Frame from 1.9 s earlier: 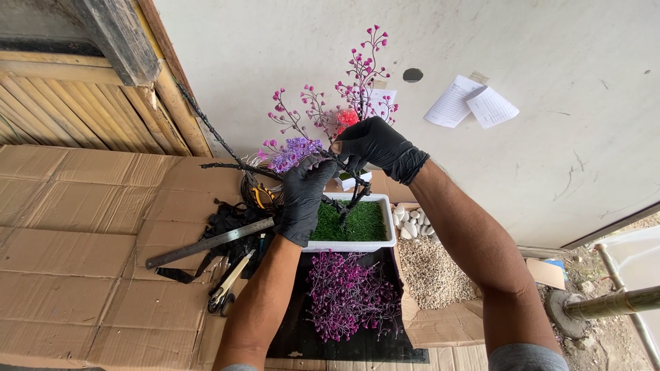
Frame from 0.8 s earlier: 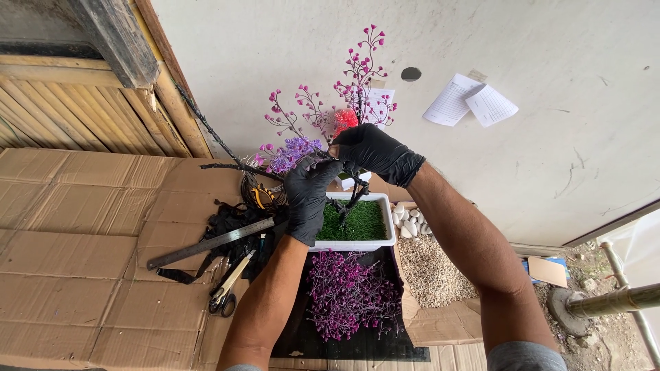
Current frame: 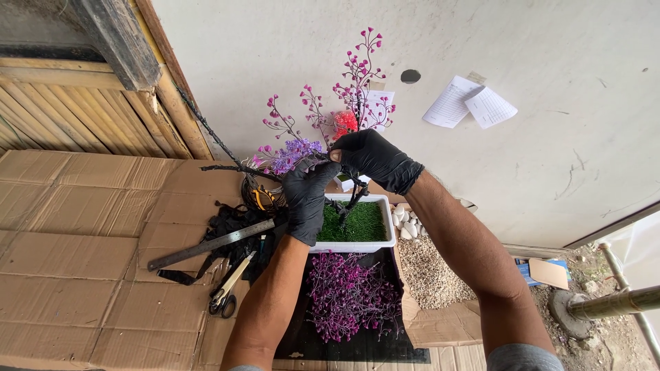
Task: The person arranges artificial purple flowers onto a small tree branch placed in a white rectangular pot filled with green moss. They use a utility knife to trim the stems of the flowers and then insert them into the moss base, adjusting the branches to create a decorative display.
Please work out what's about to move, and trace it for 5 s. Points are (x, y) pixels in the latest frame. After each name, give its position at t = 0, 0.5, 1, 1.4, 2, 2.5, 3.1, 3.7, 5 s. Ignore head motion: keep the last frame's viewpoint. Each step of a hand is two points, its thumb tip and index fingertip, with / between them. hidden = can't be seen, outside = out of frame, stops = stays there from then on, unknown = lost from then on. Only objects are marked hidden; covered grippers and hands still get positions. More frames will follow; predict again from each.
magenta flower sprig: (316, 114) (313, 114) (316, 116) (315, 113) (329, 98) (323, 108) (318, 112) stops
left hand: (342, 168)/(325, 157) (342, 168)/(326, 157) (345, 170)/(327, 155) (344, 171)/(329, 156) (347, 175)/(345, 168) (346, 173)/(330, 155) stops
right hand: (330, 160)/(330, 158) (330, 161)/(331, 156) (330, 155)/(331, 151) (329, 156)/(331, 153) (333, 139)/(335, 137) (334, 148)/(335, 143) (331, 149)/(332, 146) (332, 152)/(331, 151) (330, 159)/(330, 155)

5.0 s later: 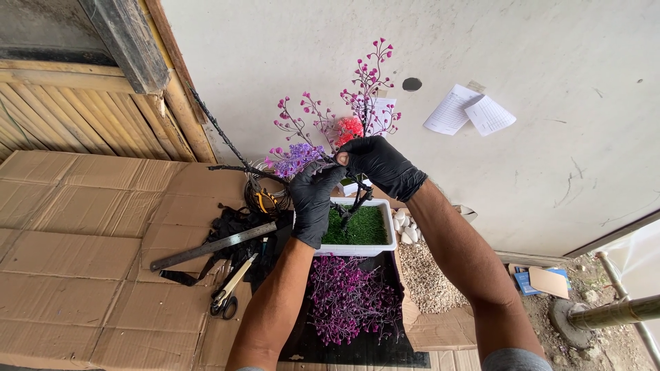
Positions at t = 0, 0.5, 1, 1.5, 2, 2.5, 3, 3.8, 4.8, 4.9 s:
right hand: (335, 162)/(334, 158) (334, 160)/(334, 155) (335, 158)/(337, 156) (334, 162)/(337, 157) (366, 139)/(371, 130) (351, 132)/(355, 131) (355, 128)/(359, 129) (362, 137)/(366, 137) (336, 157)/(342, 157) (332, 158)/(337, 158)

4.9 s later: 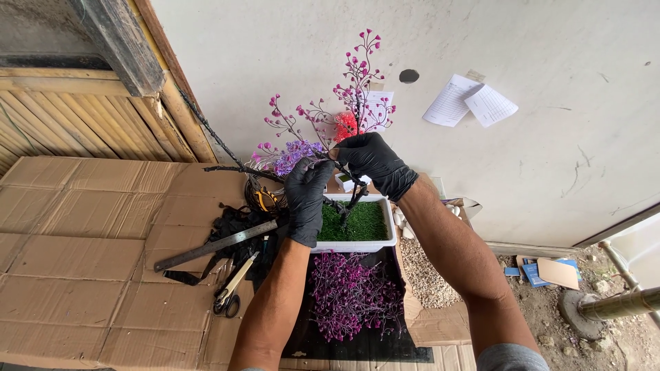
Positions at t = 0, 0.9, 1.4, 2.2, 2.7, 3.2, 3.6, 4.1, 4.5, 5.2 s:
pile of magenta flower sprigs: (354, 296) (354, 296) (354, 296) (354, 296) (354, 296) (354, 296) (346, 291) (341, 289) (340, 286) (335, 285)
left hand: (335, 165)/(322, 156) (334, 165)/(321, 156) (333, 164)/(320, 156) (322, 176)/(317, 166) (321, 256)/(317, 251) (327, 301)/(328, 285) (328, 299)/(324, 289) (327, 302)/(321, 287) (332, 295)/(337, 288) (318, 283)/(324, 276)
right hand: (325, 155)/(331, 154) (329, 153)/(333, 154) (327, 150)/(334, 157) (350, 155)/(354, 162) (383, 242)/(380, 235) (355, 314)/(347, 292) (356, 310)/(349, 303) (369, 304)/(369, 304) (345, 313)/(343, 304) (340, 315)/(348, 287)

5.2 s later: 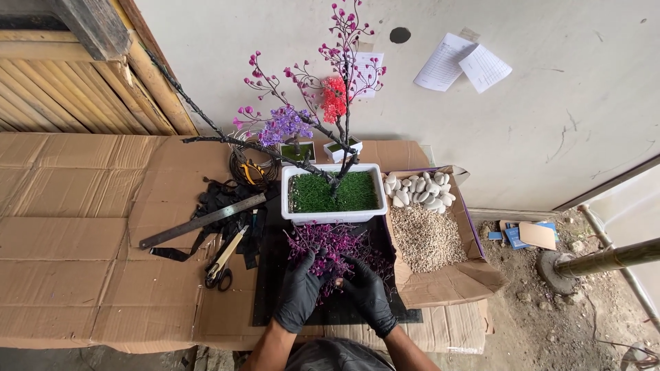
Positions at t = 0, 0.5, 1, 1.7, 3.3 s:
left hand: (310, 252)/(316, 246) (311, 245)/(305, 241) (314, 244)/(305, 238) (342, 259)/(340, 251) (331, 250)/(334, 249)
right hand: (334, 283)/(341, 255) (361, 254)/(361, 257) (360, 256)/(360, 260) (355, 240)/(358, 242) (332, 253)/(335, 251)

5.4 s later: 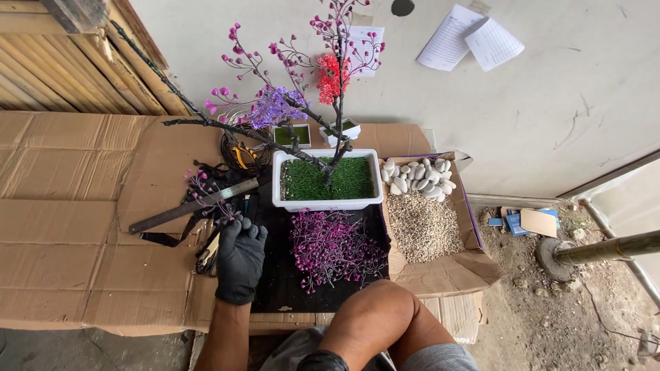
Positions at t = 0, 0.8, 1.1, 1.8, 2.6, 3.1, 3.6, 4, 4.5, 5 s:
magenta flower sprig: (206, 194) (136, 133) (132, 122) (141, 123) (134, 124) (121, 116) (134, 118) (130, 118) stops
left hand: (238, 223)/(238, 221) (172, 139)/(174, 134) (169, 124)/(178, 119) (167, 126)/(183, 122) (165, 128)/(189, 121) (164, 129)/(182, 120) (159, 130)/(174, 122) (161, 128)/(176, 122) (161, 129)/(182, 123) (163, 131)/(186, 123)

